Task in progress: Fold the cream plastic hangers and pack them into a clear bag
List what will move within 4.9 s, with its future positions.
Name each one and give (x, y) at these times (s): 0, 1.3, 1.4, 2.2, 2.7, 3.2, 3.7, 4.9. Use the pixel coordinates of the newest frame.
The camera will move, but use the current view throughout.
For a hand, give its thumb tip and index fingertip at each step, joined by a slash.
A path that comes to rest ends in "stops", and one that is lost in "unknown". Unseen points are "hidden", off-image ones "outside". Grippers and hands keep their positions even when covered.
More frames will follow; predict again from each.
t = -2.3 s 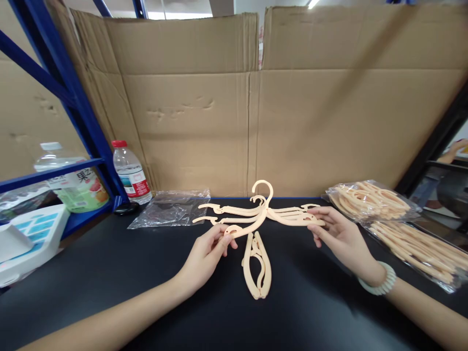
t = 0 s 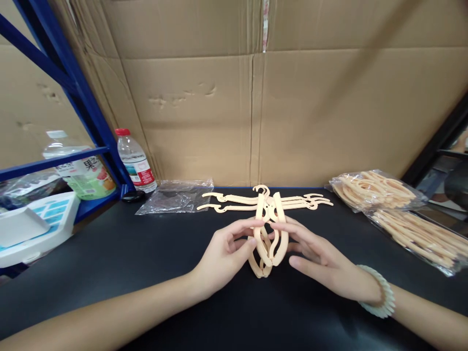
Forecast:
cream plastic folding hanger: (260, 265) (255, 234) (254, 233) (252, 231) (250, 234) stops
cream plastic folding hanger: (271, 234) (279, 239) (278, 238) (276, 236) stops
cream plastic folding hanger: (256, 207) (256, 207) (256, 207) (256, 207) (256, 207) (256, 207) (256, 207) (269, 191)
left hand: (261, 240)/(266, 223) (260, 288)/(273, 255) (259, 287)/(272, 255) (259, 286)/(269, 248) (260, 287)/(268, 249) (258, 283)/(268, 249) (236, 234)/(243, 234) (225, 215)/(222, 198)
right hand: (292, 259)/(274, 227) (284, 265)/(271, 232) (284, 267)/(271, 233) (288, 261)/(274, 246) (290, 259)/(275, 252) (292, 252)/(275, 239) (308, 211)/(299, 203) (319, 208)/(312, 205)

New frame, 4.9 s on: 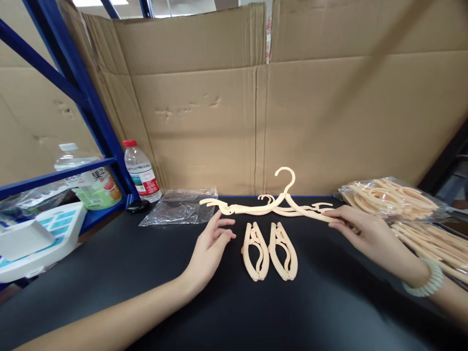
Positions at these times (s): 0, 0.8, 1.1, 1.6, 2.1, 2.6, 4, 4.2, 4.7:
cream plastic folding hanger: (255, 252) (255, 252) (255, 252) (255, 252) (255, 252) (255, 252) (255, 252) (259, 241) (253, 242)
cream plastic folding hanger: (278, 204) (275, 215) (274, 214) (274, 213) (283, 254) (280, 279) (303, 245) (312, 244) (303, 246)
left hand: (231, 228)/(227, 208) (244, 234)/(244, 224) (243, 232)/(243, 224) (244, 232)/(244, 223) (250, 231)/(248, 232) (269, 256)/(265, 251) (266, 287)/(279, 268) (269, 304)/(288, 273) (272, 315)/(287, 270)
right hand: (332, 221)/(324, 217) (336, 225)/(326, 221) (335, 229)/(319, 221) (324, 224)/(316, 211) (327, 221)/(327, 216) (300, 281)/(294, 283) (314, 252)/(296, 233) (313, 246)/(303, 235) (306, 271)/(294, 238)

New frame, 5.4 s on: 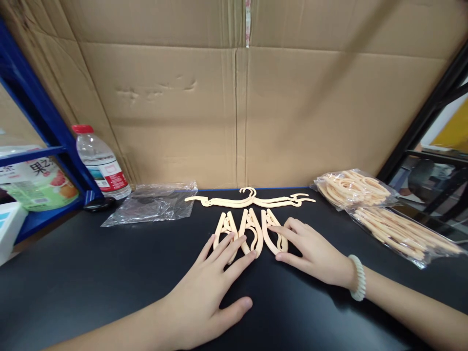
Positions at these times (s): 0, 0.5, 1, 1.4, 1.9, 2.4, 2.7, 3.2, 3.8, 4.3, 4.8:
cream plastic folding hanger: (252, 200) (252, 200) (252, 200) (252, 200) (252, 200) (264, 185) (264, 186) (267, 181) (250, 200) (251, 207) (252, 207)
left hand: (246, 298)/(259, 254) (245, 299)/(258, 255) (218, 236)/(228, 232) (218, 236)/(227, 235) (216, 240)/(228, 239) (214, 231)/(220, 230) (211, 227)/(215, 225) (208, 224)/(210, 210) (215, 225)/(215, 203) (217, 222)/(219, 216) (216, 221)/(219, 218)
right hand: (277, 254)/(269, 230) (280, 255)/(270, 236) (293, 218)/(288, 213) (292, 211)/(284, 203) (289, 210)/(290, 213) (296, 206)/(299, 208) (296, 209)/(295, 206) (298, 207)/(297, 204) (296, 217)/(290, 216) (303, 216)/(291, 211) (307, 216)/(292, 211)

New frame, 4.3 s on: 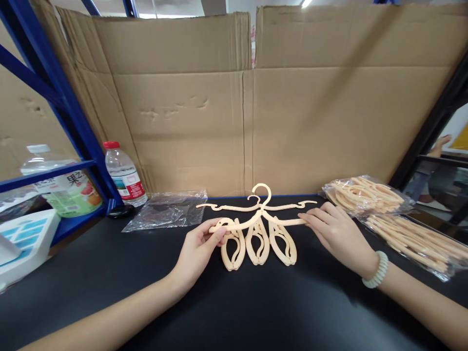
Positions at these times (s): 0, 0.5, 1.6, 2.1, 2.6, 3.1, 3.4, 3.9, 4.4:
cream plastic folding hanger: (260, 214) (261, 213) (267, 239) (271, 272) (269, 271) (270, 266) (271, 268) (300, 233) (305, 236)
left hand: (228, 228)/(229, 222) (227, 227)/(230, 224) (233, 229)/(232, 224) (252, 246)/(248, 230) (255, 253)/(249, 252) (258, 261)/(261, 253) (255, 265)/(270, 252) (246, 269)/(265, 253) (254, 299)/(270, 270)
right hand: (312, 222)/(300, 218) (316, 223)/(300, 218) (312, 215)/(308, 206) (292, 254)/(287, 256) (292, 281)/(269, 256) (295, 269)/(275, 260) (296, 269)/(275, 262) (306, 222)/(295, 223) (302, 240)/(297, 233)

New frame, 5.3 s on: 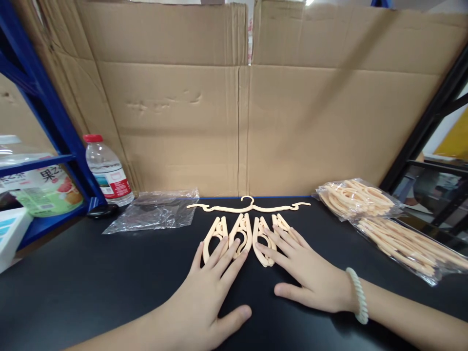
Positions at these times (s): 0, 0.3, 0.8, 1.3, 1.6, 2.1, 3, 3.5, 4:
cream plastic folding hanger: (216, 240) (213, 234) (214, 233) stops
cream plastic folding hanger: (286, 233) (283, 230) (278, 224) (276, 224) (279, 228) stops
cream plastic folding hanger: (251, 207) (251, 207) (251, 207) (251, 207) (251, 207) (251, 207) (251, 207) (251, 207) (256, 191)
left hand: (247, 306)/(251, 252) (244, 293)/(248, 243) (239, 292)/(250, 246) (228, 271)/(235, 247) (229, 272)/(238, 250) (229, 271)/(238, 256) (229, 289)/(246, 290) (233, 289)/(247, 294) (229, 284)/(243, 288)

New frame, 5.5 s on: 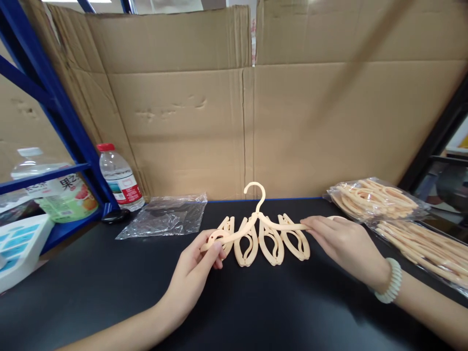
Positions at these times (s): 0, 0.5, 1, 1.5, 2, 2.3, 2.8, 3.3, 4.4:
cream plastic folding hanger: (257, 214) (259, 216) (262, 261) (262, 283) (269, 262) (270, 261) (271, 263) (268, 263) (316, 232)
left hand: (222, 241)/(227, 245) (222, 242)/(227, 246) (230, 248)/(220, 253) (248, 260)/(241, 267) (249, 275)/(252, 251) (249, 275)/(255, 251) (254, 283)/(263, 259) (253, 283)/(261, 259) (249, 309)/(278, 286)
right hand: (312, 229)/(300, 226) (308, 231)/(297, 214) (306, 235)/(292, 226) (283, 285)/(279, 281) (290, 280)/(271, 250) (290, 279)/(272, 250) (292, 291)/(270, 256) (295, 292)/(275, 262) (310, 231)/(311, 234)

